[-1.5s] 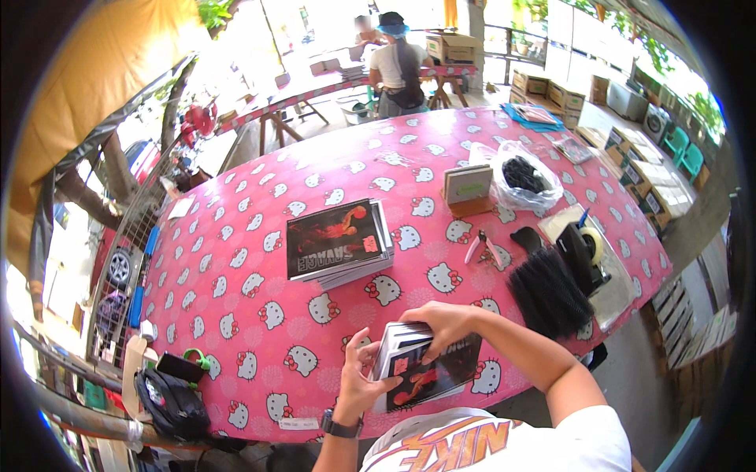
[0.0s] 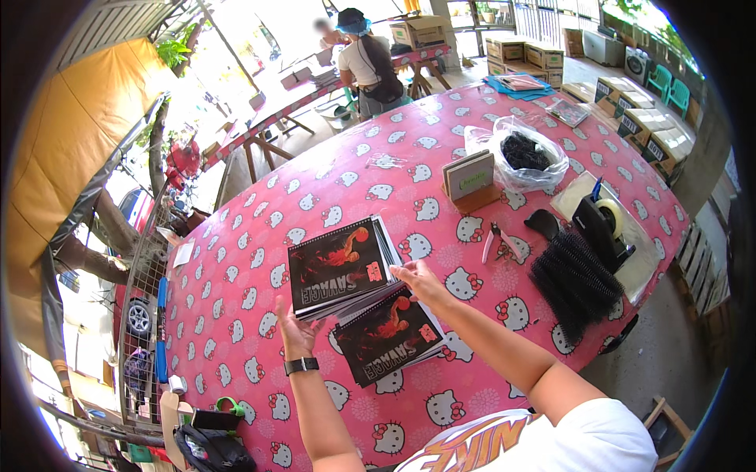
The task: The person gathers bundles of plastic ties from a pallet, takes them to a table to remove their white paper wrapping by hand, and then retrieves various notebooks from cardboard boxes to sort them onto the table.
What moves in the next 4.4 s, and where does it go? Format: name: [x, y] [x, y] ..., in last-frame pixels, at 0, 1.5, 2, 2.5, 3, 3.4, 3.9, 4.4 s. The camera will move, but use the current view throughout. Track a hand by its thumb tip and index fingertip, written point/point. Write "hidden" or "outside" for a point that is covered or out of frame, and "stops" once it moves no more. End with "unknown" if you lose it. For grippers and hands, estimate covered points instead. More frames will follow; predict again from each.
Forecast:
stack of black Savage notebooks: [339, 265] [309, 273] [333, 360] [387, 323] [368, 296] [368, 296] hidden hidden
left hand: [286, 298]/[304, 299] [282, 323]/[293, 313] [313, 404]/[299, 380] [341, 381]/[338, 367] [328, 356]/[340, 344] [618, 471]/outside unknown
right hand: [389, 268]/[404, 268] [358, 301]/[362, 275] [403, 397]/[389, 348] [448, 328]/[445, 315] [435, 304]/[424, 300] [594, 342]/[586, 333] [710, 364]/[709, 360] unknown

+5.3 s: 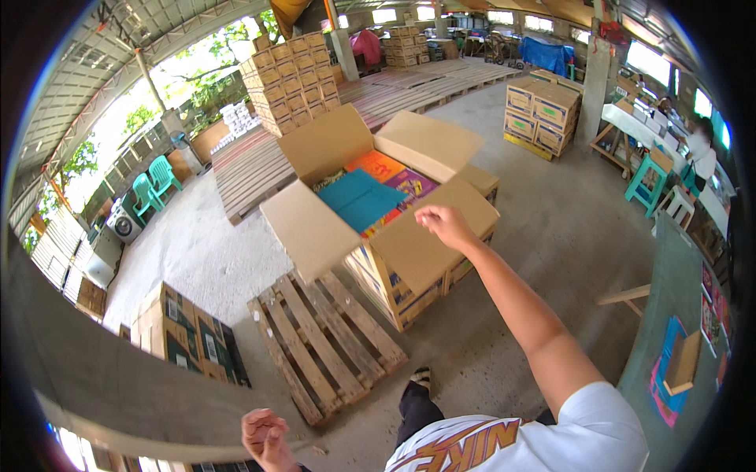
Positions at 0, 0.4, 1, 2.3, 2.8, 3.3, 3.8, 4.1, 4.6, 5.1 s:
blue wrapping sheet: [359, 198] [357, 199] [471, 146] [682, 349] [676, 344] [670, 326] stops
wooden holder stand: [683, 361] [683, 361] hidden hidden [699, 346] [686, 324] [690, 337] stops
left hand: [277, 433]/[268, 416] [294, 253]/[289, 249] [439, 157]/[440, 158] [665, 340]/[658, 343] [661, 340]/[656, 341] [649, 326]/[646, 322] [447, 214]/[433, 194] [417, 235]/[404, 220] [414, 234]/[401, 219] [411, 220]/[399, 211]
right hand: [425, 223]/[421, 221] [387, 202]/[399, 191] [492, 191]/[491, 188] unknown

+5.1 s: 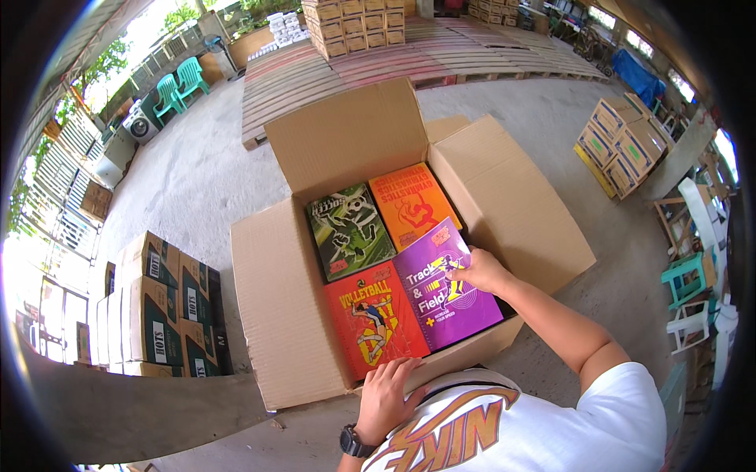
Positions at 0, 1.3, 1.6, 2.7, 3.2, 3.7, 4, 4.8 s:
stack of purple Track & Field notebooks: [446, 283] [413, 228] [300, 378] [279, 389] [275, 418] [278, 430] [282, 425] [331, 460]
stack of purple Track & Field notebooks: hidden hidden [453, 289] [450, 285] [445, 288] [452, 289] [483, 259] [425, 283]
left hand: [426, 387]/[416, 361] [342, 271]/[363, 247] [281, 348]/[306, 336] [263, 351]/[284, 340] [256, 391]/[261, 372] [257, 406]/[261, 385] [262, 399]/[266, 376] [302, 439]/[307, 402]
right hand: [448, 276]/[456, 265] [467, 223]/[432, 190] [464, 262]/[468, 253] [446, 273]/[456, 267] [438, 269]/[454, 264] [451, 270]/[461, 257] [490, 257]/[489, 231] [457, 270]/[443, 247]

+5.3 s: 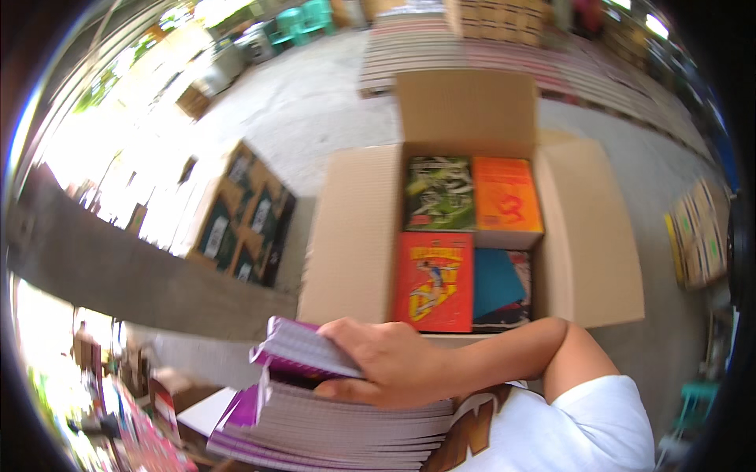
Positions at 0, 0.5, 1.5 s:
stack of purple Track & Field notebooks: [331, 427] outside outside
stack of purple Track & Field notebooks: [317, 352] outside outside
left hand: [300, 392]/[317, 359] outside outside
right hand: [324, 389]/[329, 335] outside outside

